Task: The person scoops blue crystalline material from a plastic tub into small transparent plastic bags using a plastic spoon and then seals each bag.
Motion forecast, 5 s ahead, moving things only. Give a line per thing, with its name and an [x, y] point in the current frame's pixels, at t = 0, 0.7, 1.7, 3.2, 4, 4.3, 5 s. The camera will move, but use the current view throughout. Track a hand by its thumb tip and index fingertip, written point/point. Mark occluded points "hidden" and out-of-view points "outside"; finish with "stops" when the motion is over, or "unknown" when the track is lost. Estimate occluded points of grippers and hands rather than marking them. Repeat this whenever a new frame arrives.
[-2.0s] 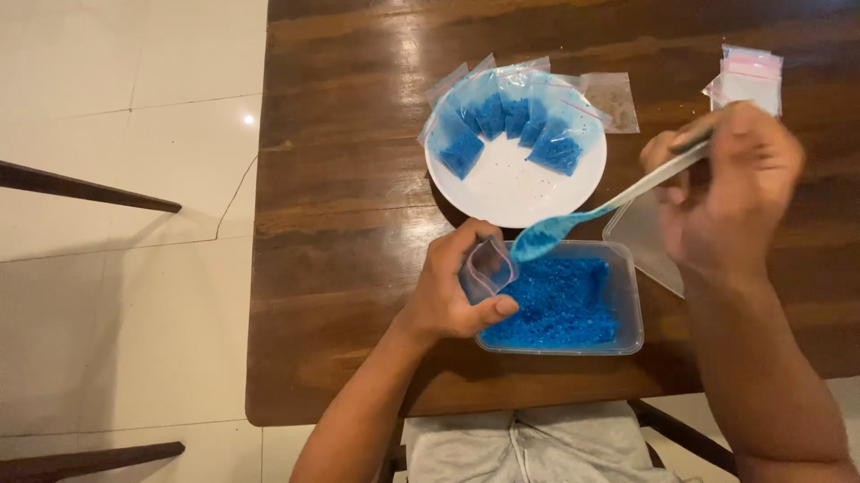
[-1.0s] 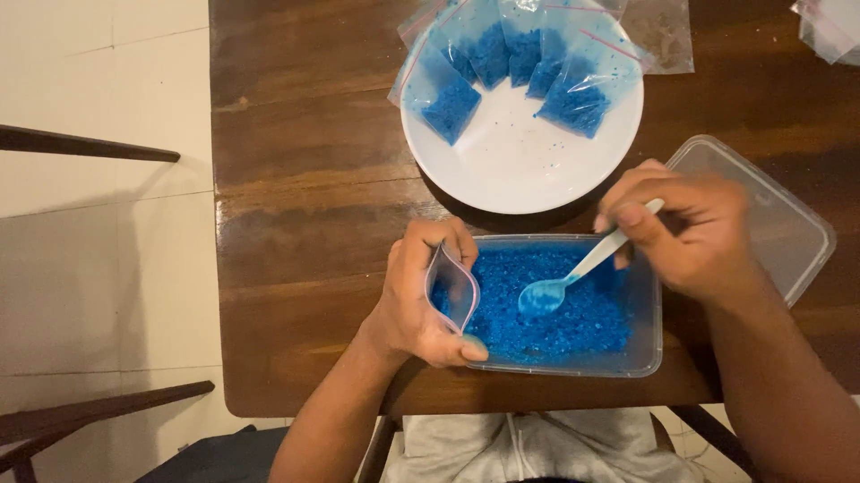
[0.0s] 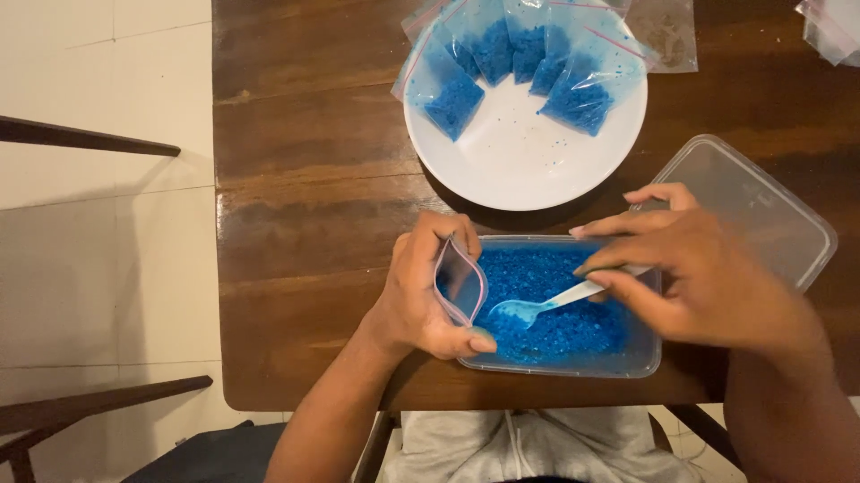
white plastic spoon: [564, 298] [552, 295] [620, 226] [519, 319] [732, 278] [779, 238] [825, 308]
small clear zip bag: [460, 283] [459, 284] [470, 292] [467, 318] [519, 326] [579, 305] [545, 348]
left hand: [488, 352]/[469, 252] [493, 349]/[467, 252] [510, 350]/[478, 269] [457, 353]/[515, 307] [567, 403]/[562, 315] [613, 357]/[601, 328] [575, 418]/[558, 361]
right hand: [598, 284]/[579, 277] [574, 277]/[554, 274] [676, 176]/[675, 161] [549, 326]/[494, 288] outside/[794, 257] outside outside

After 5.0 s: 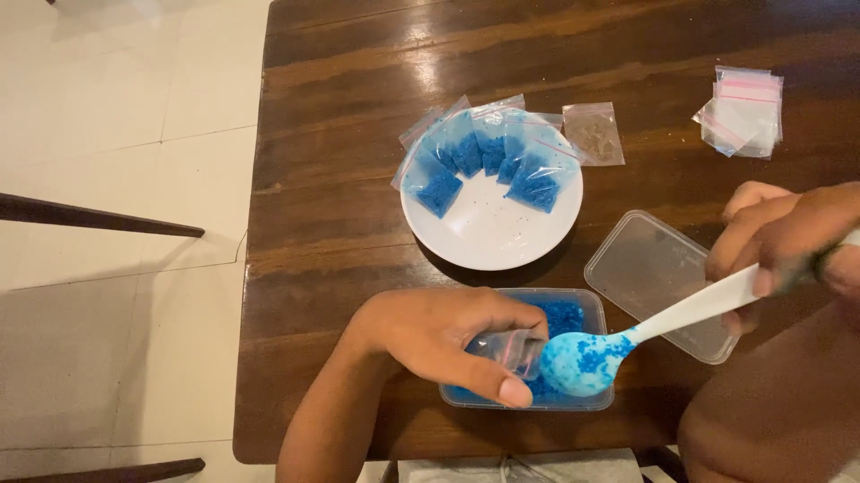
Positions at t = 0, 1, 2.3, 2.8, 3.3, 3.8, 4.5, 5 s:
white plastic spoon: [685, 313] [656, 310] [567, 305] [584, 314] [568, 313] [566, 309] [576, 298] [588, 287]
small clear zip bag: [505, 354] [501, 358] [422, 302] [451, 321] [457, 332] [461, 334] [471, 341] [486, 341]
left hand: [521, 394]/[520, 371] [521, 426]/[524, 340] [411, 323]/[441, 284] [465, 355]/[467, 313] [480, 378]/[466, 320] [490, 373]/[472, 312] [502, 381]/[475, 323] [526, 388]/[489, 312]
right hand: [838, 260]/[770, 302] [758, 273]/[709, 305] [552, 246]/[548, 280] [581, 281]/[577, 303] [570, 271]/[576, 303] [567, 265]/[568, 294] [590, 232]/[580, 264] [665, 209]/[637, 241]

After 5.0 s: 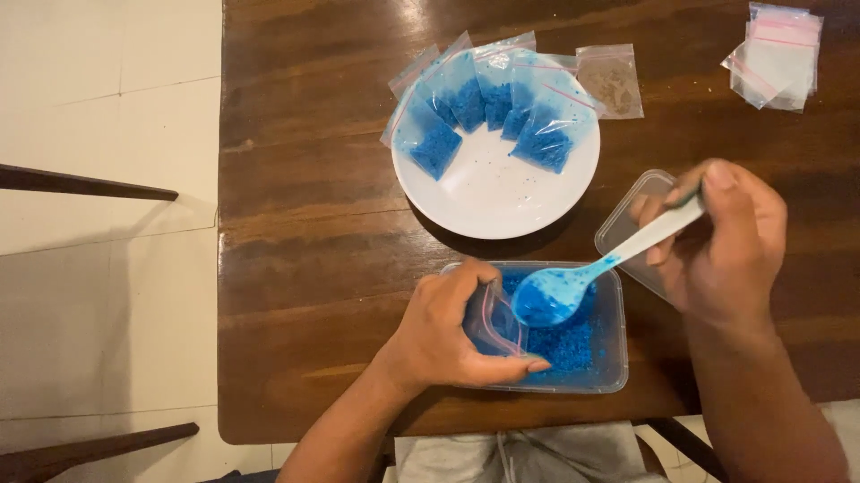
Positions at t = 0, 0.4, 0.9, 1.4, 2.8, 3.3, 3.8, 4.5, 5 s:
white plastic spoon: [611, 260] [572, 350] [575, 330] [630, 300] [580, 296] [579, 296] [578, 292] [609, 250] [624, 276]
small clear zip bag: [494, 322] [495, 325] [496, 332] [492, 328] [475, 317] [474, 322] [474, 326] [486, 322] [501, 317]
left hand: [541, 375]/[498, 289] [536, 365]/[499, 299] [534, 368]/[506, 304] [537, 372]/[498, 304] [506, 373]/[483, 291] [519, 381]/[475, 297] [513, 399]/[479, 295] [528, 382]/[486, 286] [550, 368]/[502, 284]
right hand: [711, 171]/[673, 208] [635, 379]/[599, 358] [659, 350]/[602, 345] [732, 296]/[687, 294] [583, 267]/[583, 290] [582, 266]/[593, 301] [584, 252]/[590, 287] [652, 172]/[637, 207] [699, 219]/[695, 256]

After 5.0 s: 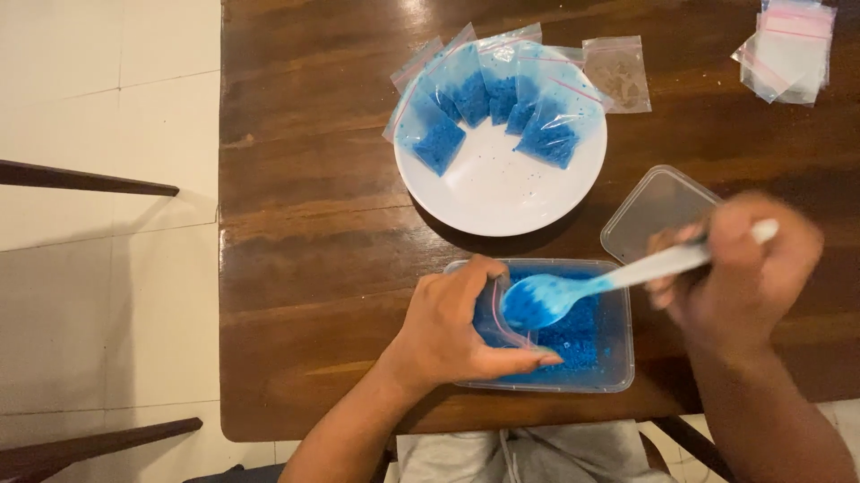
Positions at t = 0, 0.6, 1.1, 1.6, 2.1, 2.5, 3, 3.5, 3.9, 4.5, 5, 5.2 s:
white plastic spoon: [629, 275] [585, 344] [575, 317] [698, 449] [666, 375] [678, 310] [664, 244] [582, 286] [584, 318] [574, 334] [567, 329] [567, 314]
small clear zip bag: [504, 317] [504, 326] [501, 332] [574, 448] [616, 416] [621, 370] [468, 293] [414, 268] [405, 289] [421, 310] [407, 298] [394, 297]
left hand: [554, 368]/[505, 283] [546, 366]/[512, 292] [543, 383]/[518, 299] outside/[583, 389] outside/[624, 383] [700, 467]/[629, 321] [513, 347]/[499, 282] [448, 293]/[439, 258] [429, 316]/[428, 275] [457, 338]/[441, 292] [430, 327]/[425, 283] [408, 319]/[417, 277]
right hand: [707, 217]/[703, 255] [649, 384]/[604, 344] [647, 328]/[587, 315] outside/[665, 381] [701, 396]/[679, 374] [754, 316]/[701, 300] [770, 246]/[718, 239] [592, 292]/[611, 296] [614, 338]/[615, 331] [595, 338]/[613, 347] [589, 330]/[597, 337] [590, 313]/[599, 310]

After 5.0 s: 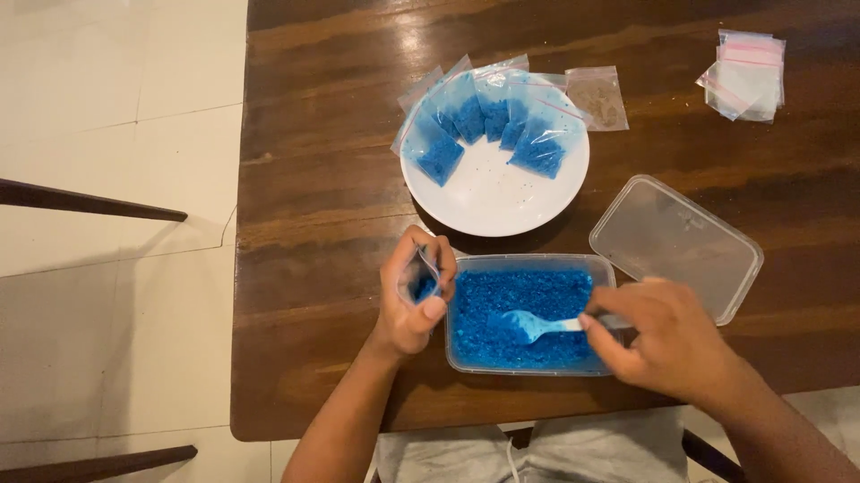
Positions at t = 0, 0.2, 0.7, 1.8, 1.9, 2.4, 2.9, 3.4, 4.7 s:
white plastic spoon: [564, 325] [564, 310] [624, 285] [507, 300] [516, 314] [715, 213] [678, 211] [681, 256] [620, 221]
small clear zip bag: [421, 279] [409, 277] [469, 303] [466, 309] [463, 312] [578, 252] [557, 294] [553, 310] [531, 311]
left hand: [442, 298]/[435, 270] [422, 291]/[428, 264] [519, 347]/[468, 290] [505, 348]/[480, 292] [501, 355]/[482, 301] [603, 272]/[603, 262] [582, 284]/[610, 289] [599, 293]/[649, 318] [578, 250]/[630, 286]
right hand: [585, 324]/[593, 331] [585, 308]/[593, 306] [646, 282]/[658, 285] [534, 321]/[500, 302] [556, 334]/[513, 314] outside/[770, 188] [756, 125]/[697, 169] [783, 204]/[688, 236] [587, 266]/[577, 251]

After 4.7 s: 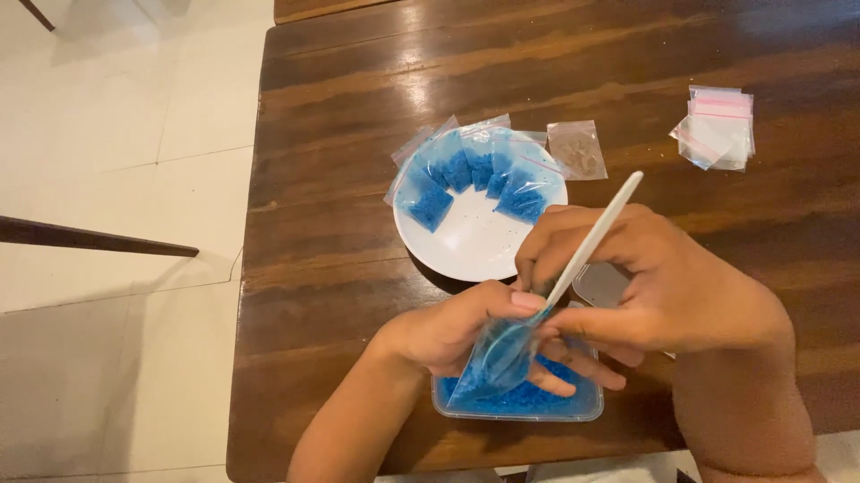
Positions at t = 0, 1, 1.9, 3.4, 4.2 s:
white plastic spoon: [564, 280] [701, 321] [651, 231] [629, 284] [654, 303]
small clear zip bag: [494, 360] [614, 331] [564, 296] [585, 347] [587, 362]
left hand: [539, 301]/[591, 333] [523, 323]/[563, 251] [576, 363]/[579, 323] [529, 339]/[609, 373] [560, 398]/[598, 397]
right hand: [537, 321]/[529, 306] [687, 332]/[681, 329] [676, 212]/[619, 197] [648, 265]/[631, 249] [708, 273]/[658, 275]

